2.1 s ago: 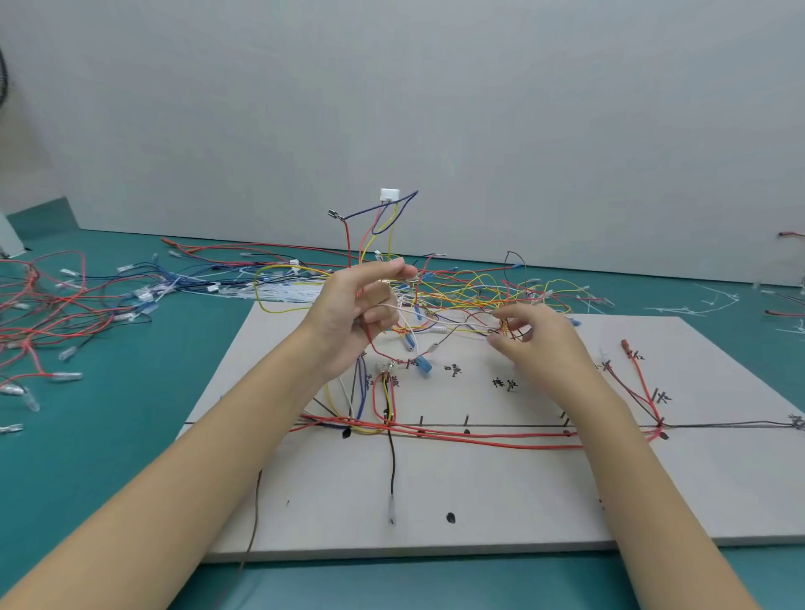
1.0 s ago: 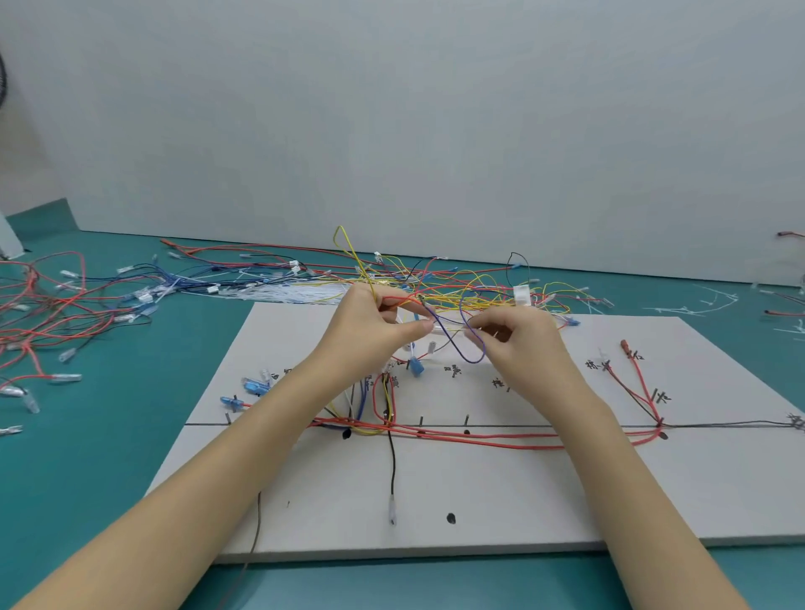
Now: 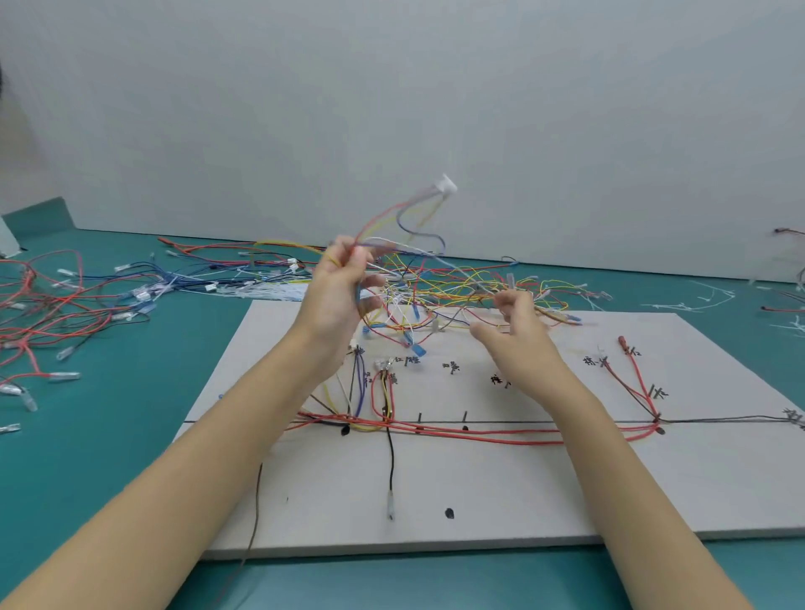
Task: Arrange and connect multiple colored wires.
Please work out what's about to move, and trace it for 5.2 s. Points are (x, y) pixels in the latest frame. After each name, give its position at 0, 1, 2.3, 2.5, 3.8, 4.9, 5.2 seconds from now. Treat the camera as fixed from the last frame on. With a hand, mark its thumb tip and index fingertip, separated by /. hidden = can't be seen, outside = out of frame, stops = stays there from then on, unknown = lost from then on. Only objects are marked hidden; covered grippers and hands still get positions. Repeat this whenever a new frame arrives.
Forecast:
multicolored wire harness with white connector: (375, 258) (408, 308) (414, 316) (410, 311) (365, 262) (281, 231) (295, 236)
left hand: (367, 251)/(368, 256) (412, 319)/(435, 318) (425, 343)/(447, 338) (422, 338)/(443, 328) (371, 234)/(368, 270) (289, 203)/(263, 237) (302, 211)/(275, 246)
right hand: (474, 319)/(491, 293) (472, 312)/(465, 317) (494, 307)/(481, 309) (504, 309)/(494, 315) (465, 305)/(461, 286) (540, 319)/(527, 308) (510, 285)/(514, 298)

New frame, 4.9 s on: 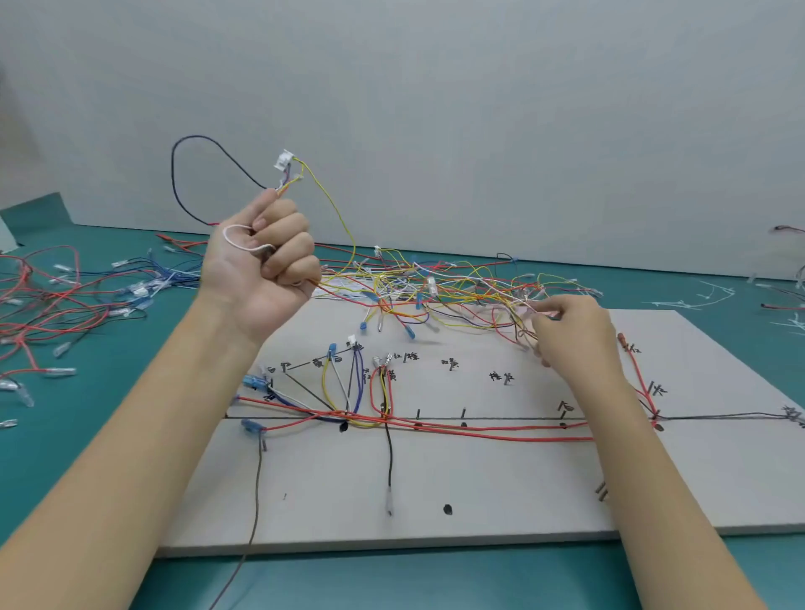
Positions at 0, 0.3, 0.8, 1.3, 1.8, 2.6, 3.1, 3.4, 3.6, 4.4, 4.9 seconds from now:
multicolored wire harness with white connector: (279, 226) (293, 232) (331, 242) (366, 290) (353, 278) (391, 299) (389, 298) (385, 299) (384, 298) (396, 306) (393, 301)
tangled bundle of yellow and multicolored wires: (459, 289) (452, 289) (478, 285) stops
left hand: (287, 198)/(261, 232) (301, 206)/(273, 241) (344, 222)/(313, 256) (381, 271)/(390, 299) (372, 246)/(356, 269) (431, 292)/(434, 300) (424, 299)/(421, 296) (420, 293)/(418, 296) (417, 295)/(417, 298) (431, 327)/(427, 324) (404, 300)/(389, 302)
right hand: (539, 316)/(526, 305) (510, 282)/(513, 294) (391, 326)/(378, 305) (434, 293)/(426, 294) (397, 328)/(389, 318) (431, 296)/(446, 302) (439, 334)/(466, 336) (436, 328)/(459, 336) (433, 327)/(444, 336) (456, 300)/(452, 307) (475, 277)/(470, 276)

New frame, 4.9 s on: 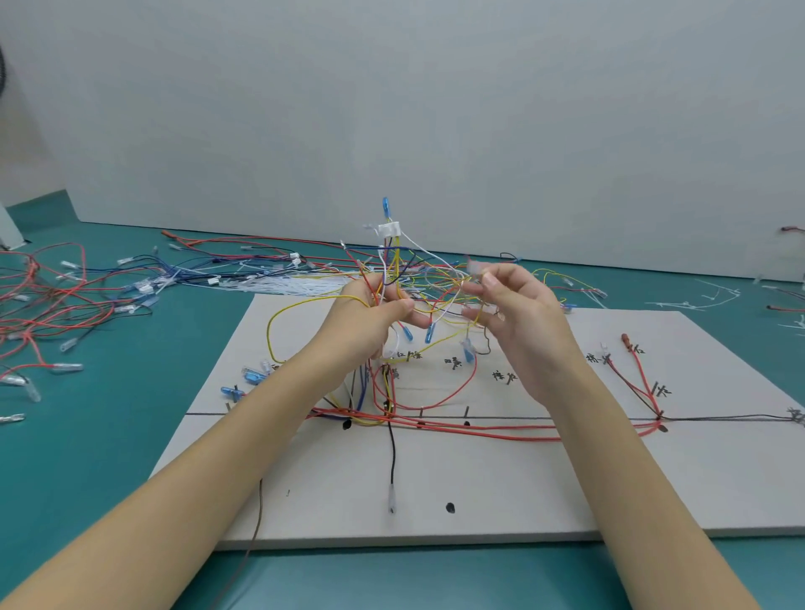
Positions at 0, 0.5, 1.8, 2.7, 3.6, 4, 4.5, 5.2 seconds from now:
multicolored wire harness with white connector: (396, 299) (400, 310) (398, 309) (404, 315) (410, 315) (408, 312) (411, 320) (408, 329)
left hand: (407, 299)/(392, 301) (429, 298)/(426, 300) (429, 298)/(437, 299) (420, 305)/(422, 300) (426, 306)/(415, 317) (424, 310)/(413, 322) (425, 292)/(427, 307) (417, 339)/(413, 324)
right hand: (479, 276)/(474, 275) (490, 274)/(483, 278) (429, 303)/(433, 332) (432, 330)/(436, 340) (528, 253)/(522, 267) (541, 261)/(553, 281) (433, 318)/(436, 339) (438, 327)/(438, 335)

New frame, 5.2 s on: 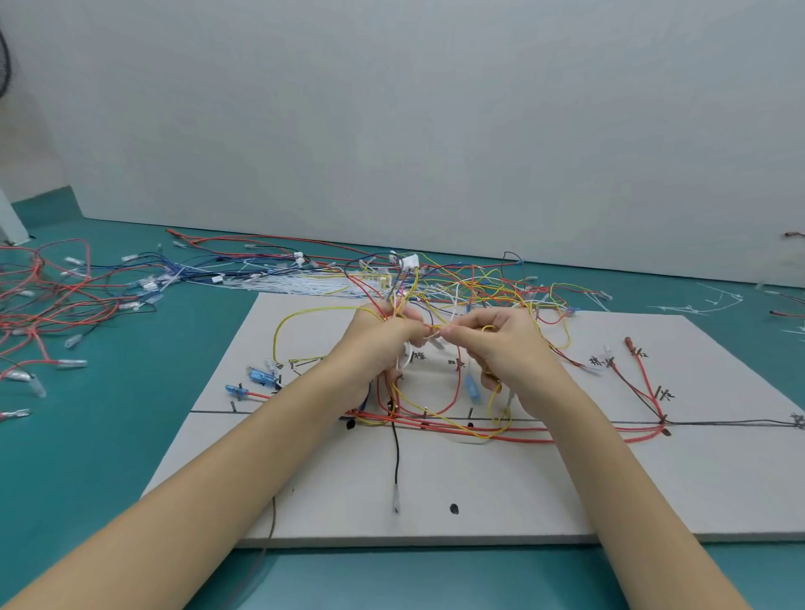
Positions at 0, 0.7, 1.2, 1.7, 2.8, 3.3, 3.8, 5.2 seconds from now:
multicolored wire harness with white connector: (413, 330) (427, 325) (418, 327) (403, 327) (419, 293) (377, 276) (334, 258) (407, 320)
left hand: (421, 339)/(418, 324) (446, 324)/(456, 333) (445, 344)/(444, 340) (398, 302)/(412, 315) (449, 278)/(463, 299) unknown
right hand: (442, 328)/(443, 336) (472, 311)/(461, 319) (495, 286)/(484, 293) (476, 329)/(470, 340) (513, 246)/(486, 260) (424, 348)/(397, 292) (484, 301)/(485, 268) (485, 334)/(488, 333)

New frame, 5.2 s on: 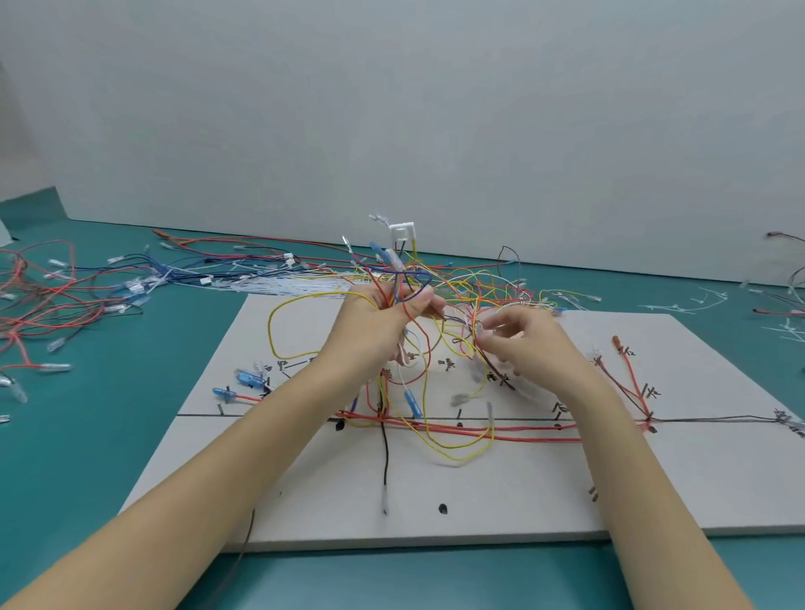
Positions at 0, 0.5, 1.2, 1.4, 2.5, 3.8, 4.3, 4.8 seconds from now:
multicolored wire harness with white connector: (396, 321) (384, 313) (361, 302) (358, 297) (358, 301) (354, 298) (358, 303) (352, 304)
tangled bundle of yellow and multicolored wires: (481, 294) (477, 293) (466, 291) (468, 290) (468, 291) (461, 288) stops
left hand: (427, 287)/(441, 305) (414, 276)/(430, 295) (390, 258)/(410, 276) (384, 253)/(404, 272) (381, 257)/(402, 275) (374, 252)/(397, 266) (377, 256)/(398, 268) (369, 255)/(389, 267)
right hand: (474, 334)/(477, 333) (461, 311)/(459, 328) (483, 319)/(483, 324) (494, 317)/(494, 325) (506, 315)/(495, 306) (479, 299)/(469, 305) (492, 296)/(478, 290) (480, 314)/(477, 266)

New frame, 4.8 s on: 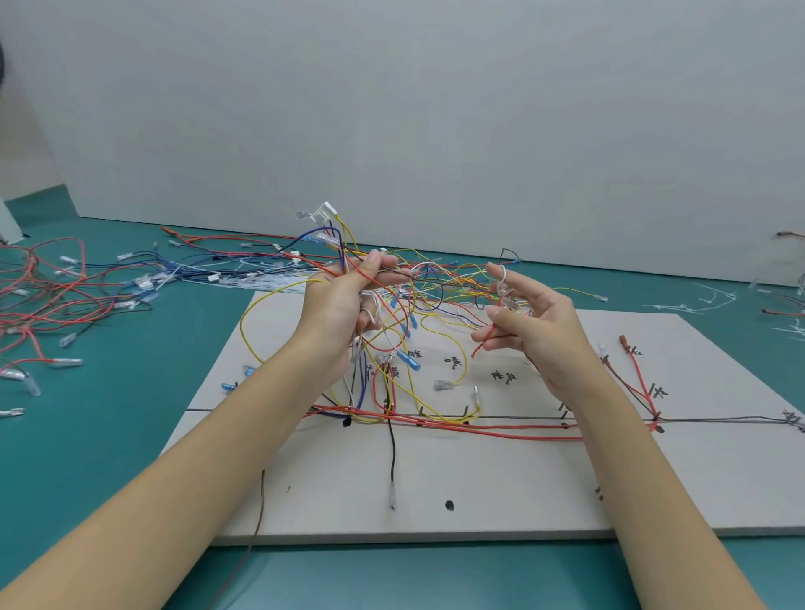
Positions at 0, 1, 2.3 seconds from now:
multicolored wire harness with white connector: (360, 302) (357, 303) (442, 332)
tangled bundle of yellow and multicolored wires: (465, 288) (462, 287) (430, 281)
left hand: (377, 253)/(397, 265) (366, 250)/(389, 267) (488, 309)/(484, 302)
right hand: (486, 312)/(484, 264) (500, 313)/(490, 270) (498, 282)/(476, 287)

